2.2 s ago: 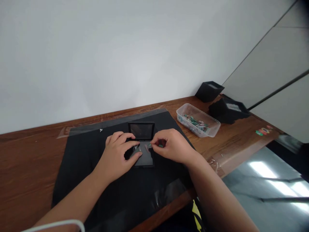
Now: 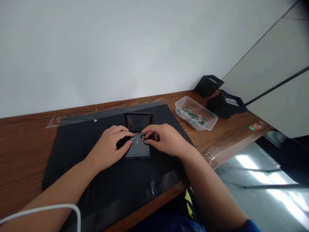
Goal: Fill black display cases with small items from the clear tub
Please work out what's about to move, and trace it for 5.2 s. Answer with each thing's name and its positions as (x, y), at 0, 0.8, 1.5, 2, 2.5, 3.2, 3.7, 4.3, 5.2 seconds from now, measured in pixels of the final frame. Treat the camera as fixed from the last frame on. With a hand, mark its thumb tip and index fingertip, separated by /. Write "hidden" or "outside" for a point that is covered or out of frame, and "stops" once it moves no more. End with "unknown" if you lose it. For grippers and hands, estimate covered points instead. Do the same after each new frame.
right hand: (148, 142)/(141, 134) (148, 142)/(141, 137) (149, 143)/(139, 134) (149, 142)/(137, 132) (144, 140)/(134, 129) (140, 142)/(135, 133) (142, 141)/(137, 136) (147, 143)/(148, 142) (150, 137)/(141, 131)

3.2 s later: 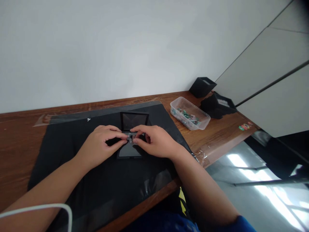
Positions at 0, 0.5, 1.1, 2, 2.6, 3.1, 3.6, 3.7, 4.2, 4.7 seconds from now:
green artificial nail: hidden hidden hidden (138, 137) (138, 137) (138, 138) (138, 136) (138, 136) (139, 138) (159, 139)
left hand: (126, 140)/(127, 138) (128, 140)/(130, 132) stops
right hand: (135, 141)/(130, 132) (137, 140)/(132, 135) (142, 142)/(142, 141) (144, 136)/(136, 130) (146, 137)/(135, 132) (142, 142)/(132, 130) (140, 139)/(135, 121) (139, 138)/(134, 119) (138, 145)/(145, 112) (162, 145)/(156, 106)

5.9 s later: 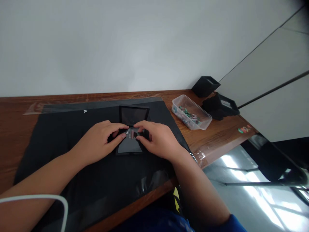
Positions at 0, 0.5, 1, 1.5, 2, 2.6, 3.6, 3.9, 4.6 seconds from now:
right hand: (140, 137)/(134, 127) (137, 139)/(134, 129) (139, 137)/(135, 126) (139, 137)/(135, 125) (137, 137)/(133, 126) (139, 135)/(136, 127) (152, 133)/(151, 133) (146, 129)/(143, 130) (143, 132)/(138, 133)

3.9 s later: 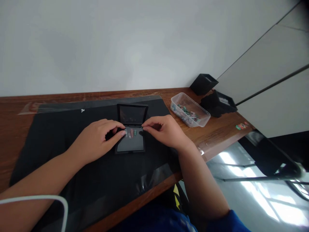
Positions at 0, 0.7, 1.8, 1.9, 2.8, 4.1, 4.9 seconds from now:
right hand: (145, 128)/(143, 128) (142, 130)/(137, 131) (143, 132)/(137, 125) (140, 135)/(136, 127) (190, 111)/(188, 110) (185, 112)/(184, 110) (193, 107)/(195, 108)

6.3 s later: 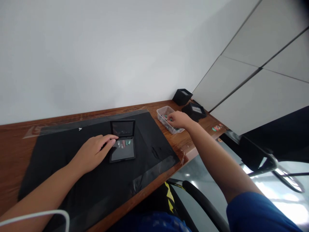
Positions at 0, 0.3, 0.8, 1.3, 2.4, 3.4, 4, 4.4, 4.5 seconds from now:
mint green artificial nail: hidden hidden hidden hidden (115, 138) (117, 145) (115, 150) stops
left hand: (114, 140)/(118, 139) (108, 138)/(117, 140) (106, 136)/(117, 140) (106, 136)/(116, 140) (113, 144)/(114, 131) (119, 148)/(118, 141) (123, 155)/(117, 148) (122, 149)/(117, 147) (121, 150)/(118, 147)
right hand: (168, 121)/(168, 122) (170, 120)/(170, 120) (168, 124)/(168, 122) (172, 122)/(174, 121) (115, 136)/(119, 141) (114, 146)/(122, 149) (115, 149)/(121, 152) (114, 147)/(120, 150) (114, 146)/(120, 149)

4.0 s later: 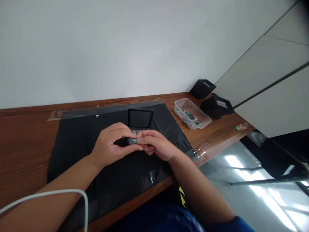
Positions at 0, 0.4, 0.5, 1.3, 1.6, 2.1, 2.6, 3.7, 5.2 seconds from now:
mint green artificial nail: (135, 140) (133, 139) (135, 139) (137, 133) (138, 133) (133, 123) (137, 125) (136, 129) (134, 134)
left hand: (144, 147)/(137, 139) (142, 141)/(137, 138) (141, 141)/(137, 138) (135, 134)/(138, 132) (136, 135)/(137, 137) (130, 125)/(130, 126) (136, 130)/(136, 129) (138, 134)/(138, 133) (130, 129)/(135, 135)
right hand: (136, 140)/(140, 144) (134, 138)/(139, 141) (135, 137)/(140, 140) (138, 131)/(141, 135) (138, 129)/(142, 134) (151, 120)/(151, 123) (140, 133)/(139, 124) (137, 135)/(135, 128) (134, 139)/(132, 131)

